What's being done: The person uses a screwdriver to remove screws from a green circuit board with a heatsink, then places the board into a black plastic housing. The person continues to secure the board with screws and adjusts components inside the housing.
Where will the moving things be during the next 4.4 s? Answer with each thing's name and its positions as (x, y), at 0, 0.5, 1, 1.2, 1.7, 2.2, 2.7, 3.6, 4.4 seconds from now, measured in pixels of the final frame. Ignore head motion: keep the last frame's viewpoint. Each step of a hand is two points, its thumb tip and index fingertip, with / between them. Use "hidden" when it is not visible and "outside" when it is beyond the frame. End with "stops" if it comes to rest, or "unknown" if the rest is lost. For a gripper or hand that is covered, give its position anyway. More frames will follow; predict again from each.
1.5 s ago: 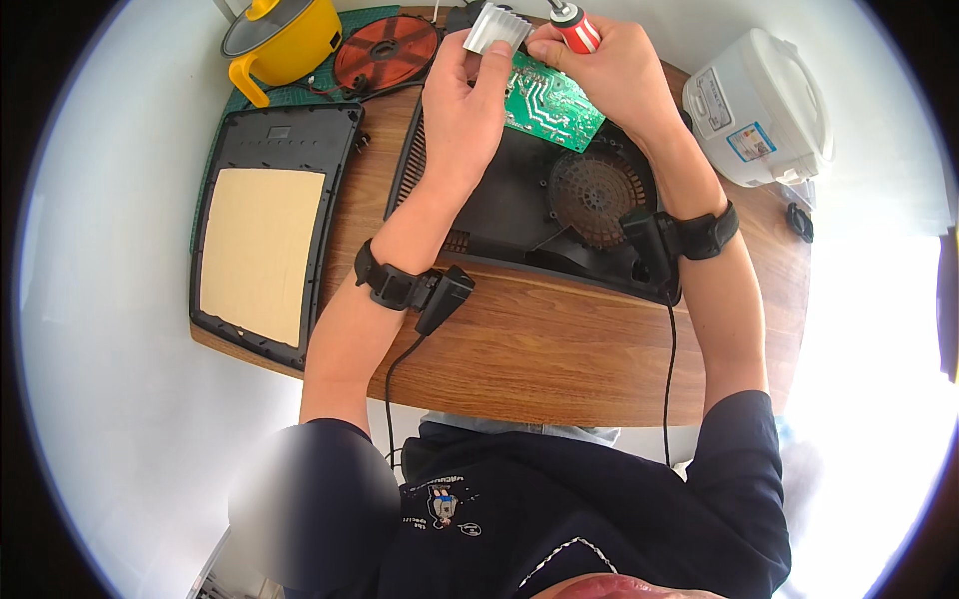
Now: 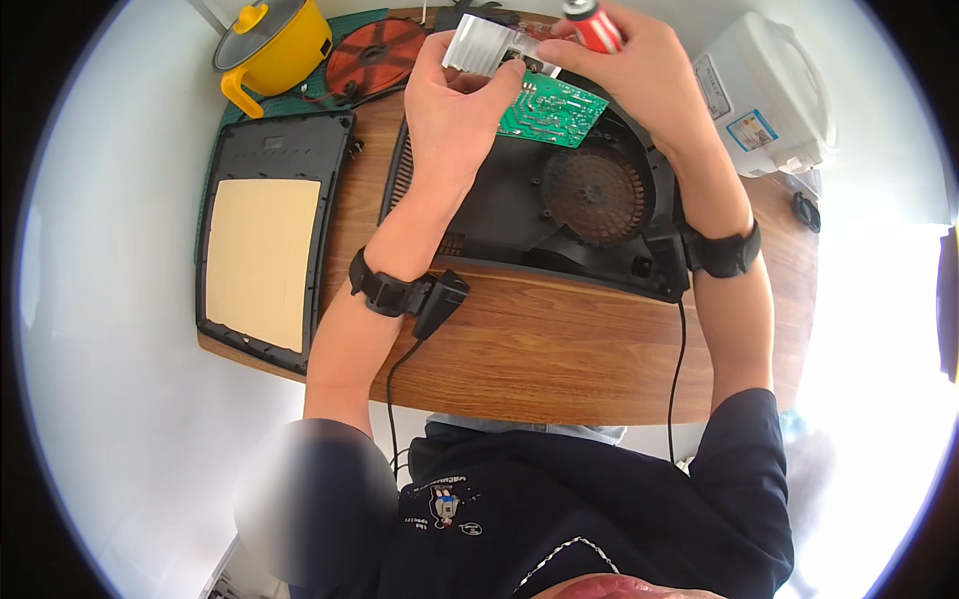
stars-and-stripes screwdriver: (590, 24) (680, 106) (644, 92) (639, 104) (640, 119) (646, 123) (641, 121) (642, 129) (629, 101)
left hand: (520, 66)/(487, 43) (508, 67)/(490, 47) (504, 67)/(487, 45) (509, 69)/(491, 48) (513, 71)/(494, 52) (518, 73)/(499, 52) (515, 72)/(496, 53) (524, 78)/(502, 54) (498, 74)/(476, 51)
right hand: (549, 46)/(570, 44) (659, 127)/(668, 84) (653, 120)/(676, 94) (661, 134)/(673, 109) (669, 151)/(677, 126) (674, 150)/(686, 129) (667, 153)/(678, 131) (650, 175)/(679, 131) (661, 150)/(683, 102)

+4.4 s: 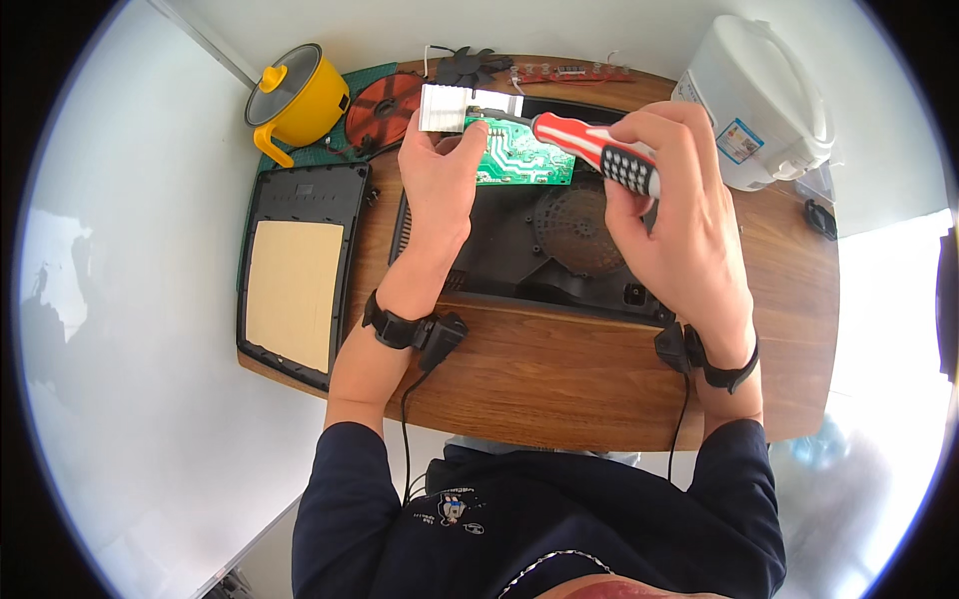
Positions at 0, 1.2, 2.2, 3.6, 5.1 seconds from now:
stars-and-stripes screwdriver: (574, 138) (576, 136) (597, 130) stops
right hand: (616, 178)/(621, 129) (621, 172)/(629, 91) (642, 148)/(648, 89) (635, 153)/(657, 95) (637, 146)/(668, 88)

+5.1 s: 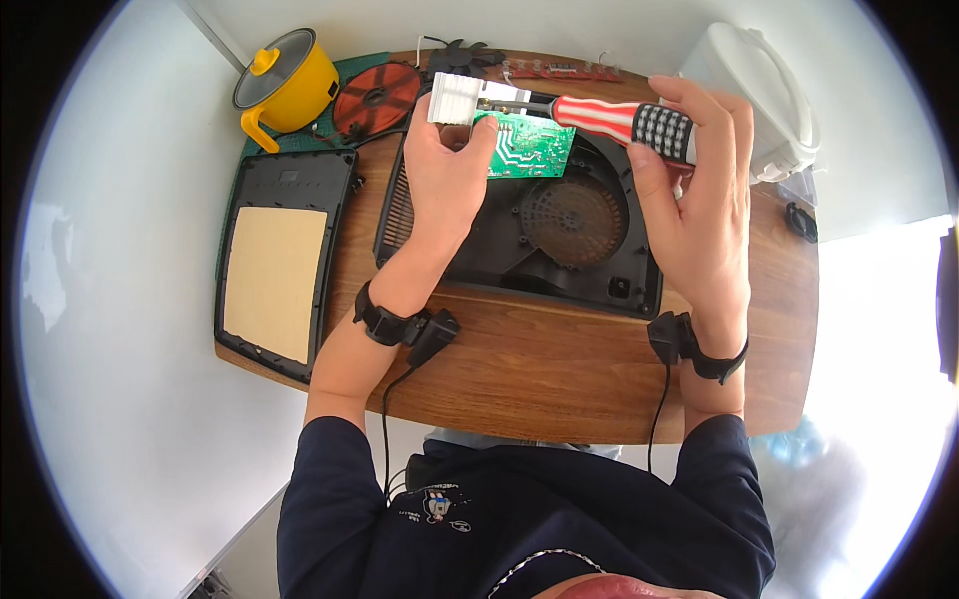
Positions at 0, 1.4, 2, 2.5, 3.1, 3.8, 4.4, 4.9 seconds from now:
right hand: (634, 139)/(667, 86) (625, 140)/(666, 88) (629, 133)/(664, 58) (640, 132)/(664, 72) (627, 155)/(650, 89) (623, 139)/(659, 90) (609, 148)/(648, 119) (621, 129)/(659, 126)

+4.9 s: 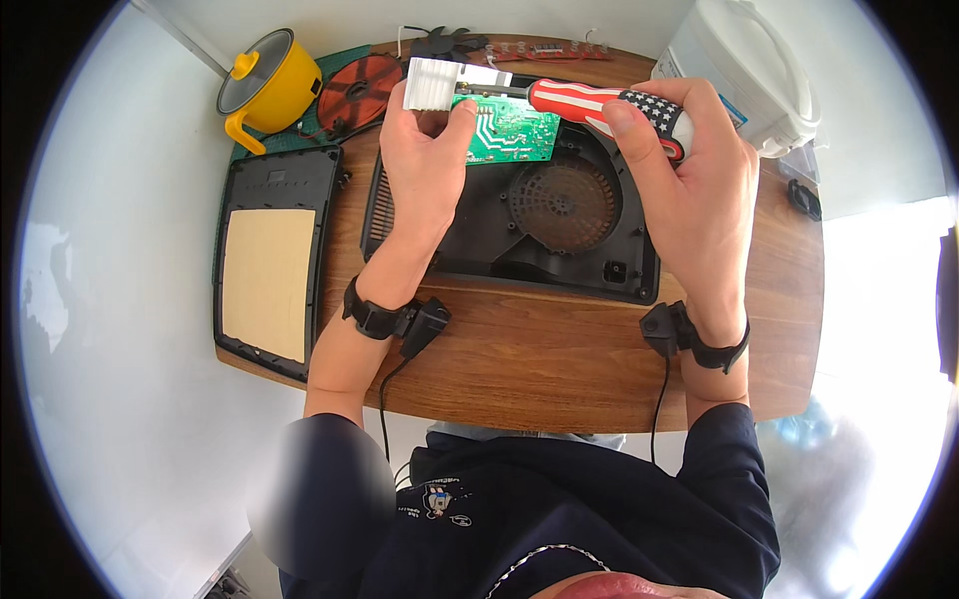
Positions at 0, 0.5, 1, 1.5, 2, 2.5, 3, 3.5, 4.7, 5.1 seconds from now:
green circuit board with heatsink: (489, 115) (487, 117) (484, 116) (484, 116) (472, 97) (480, 106) (489, 122) (494, 122) (495, 113) (504, 81)
stars-and-stripes screwdriver: (578, 103) (580, 106) (670, 41) (690, 52) (617, 76) (611, 78) (613, 82) (616, 83) (624, 77) (637, 73)
left hand: (473, 102)/(450, 84) (472, 103)/(450, 84) (466, 100)/(445, 74) (456, 97)/(456, 88) (421, 79)/(425, 58) (357, 62)/(416, 56) (388, 78)/(449, 64) (395, 83)/(451, 65) (360, 58)/(445, 55) (375, 68)/(450, 56)
right hand: (599, 105)/(643, 100) (613, 104)/(642, 105) (739, 73)/(720, 63) (663, 82)/(647, 75) (583, 97)/(580, 90) (575, 108)/(579, 101) (580, 111)/(577, 103) (585, 109)/(584, 102) (590, 104)/(588, 93) (599, 89)/(594, 82)

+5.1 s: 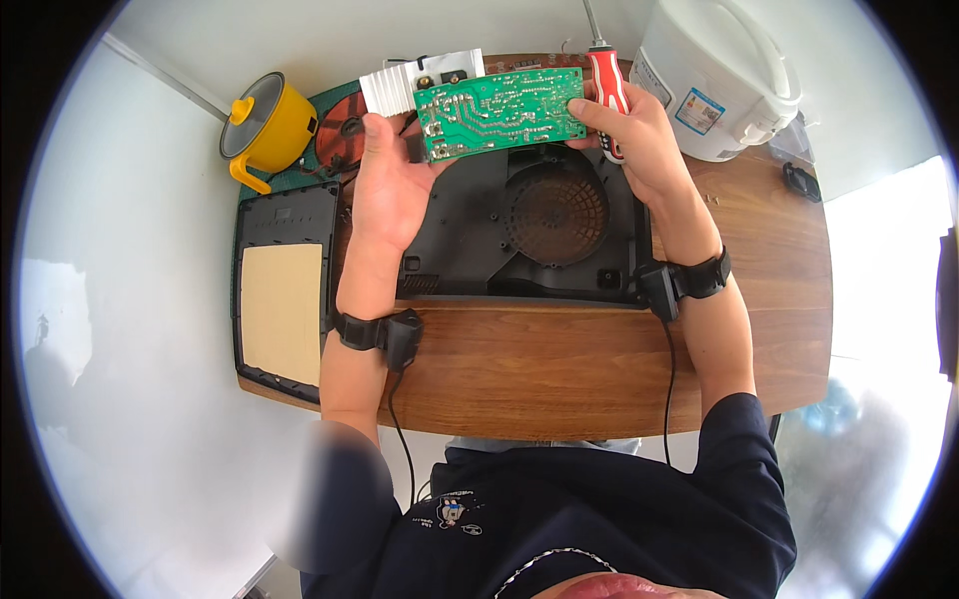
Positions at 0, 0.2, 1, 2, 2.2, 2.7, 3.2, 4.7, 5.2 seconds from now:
green circuit board with heatsink: (479, 106) (483, 101) (472, 98) (451, 113) stops
stars-and-stripes screwdriver: (607, 79) (610, 79) (603, 85) (730, 167) (726, 174) (691, 192) (685, 191) (697, 181) (682, 189)
left hand: (356, 111)/(428, 87) (403, 110)/(445, 89) (469, 136)/(483, 114) (422, 129)/(439, 111) (421, 130)/(437, 113) (413, 130)/(428, 109) stops
right hand: (571, 101)/(568, 94) (575, 99)/(570, 93) (568, 102)/(561, 96) (714, 178)/(717, 169) (711, 187)/(715, 178) (683, 212)/(694, 201) (682, 211)/(693, 202) (691, 200)/(695, 187) (676, 205)/(679, 193)

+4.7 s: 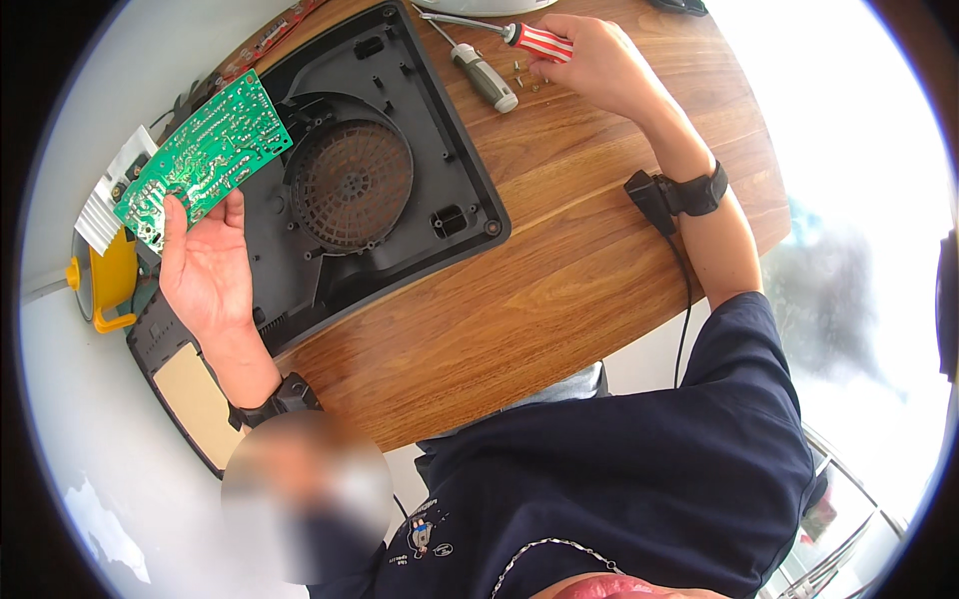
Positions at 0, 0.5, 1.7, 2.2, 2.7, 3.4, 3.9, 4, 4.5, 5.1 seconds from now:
green circuit board with heatsink: (192, 159) (192, 157) (190, 159) (189, 160) (189, 161) (192, 159) (198, 160) (202, 160) (214, 150) (217, 146)
stars-and-stripes screwdriver: (530, 39) (511, 56) (551, 21) (543, 29) (533, 33) (538, 37) (546, 31) (565, 19) (326, 20) (240, 65)
left hand: (162, 212)/(169, 173) (161, 212)/(171, 170) (164, 209)/(171, 170) (164, 207)/(170, 172) (164, 207)/(172, 168) (173, 202)/(178, 166) (181, 195)/(187, 166) (184, 193)/(192, 165) (209, 171)/(220, 151) (222, 160)/(236, 132)
right hand: (531, 64)/(532, 46) (511, 79)/(511, 63) (544, 48)/(547, 30) (538, 57)/(542, 38) (530, 62)/(532, 44) (534, 60)/(536, 42) (542, 57)/(540, 37) (552, 45)/(552, 26) (305, 80)/(312, 52) (230, 108)/(238, 83)

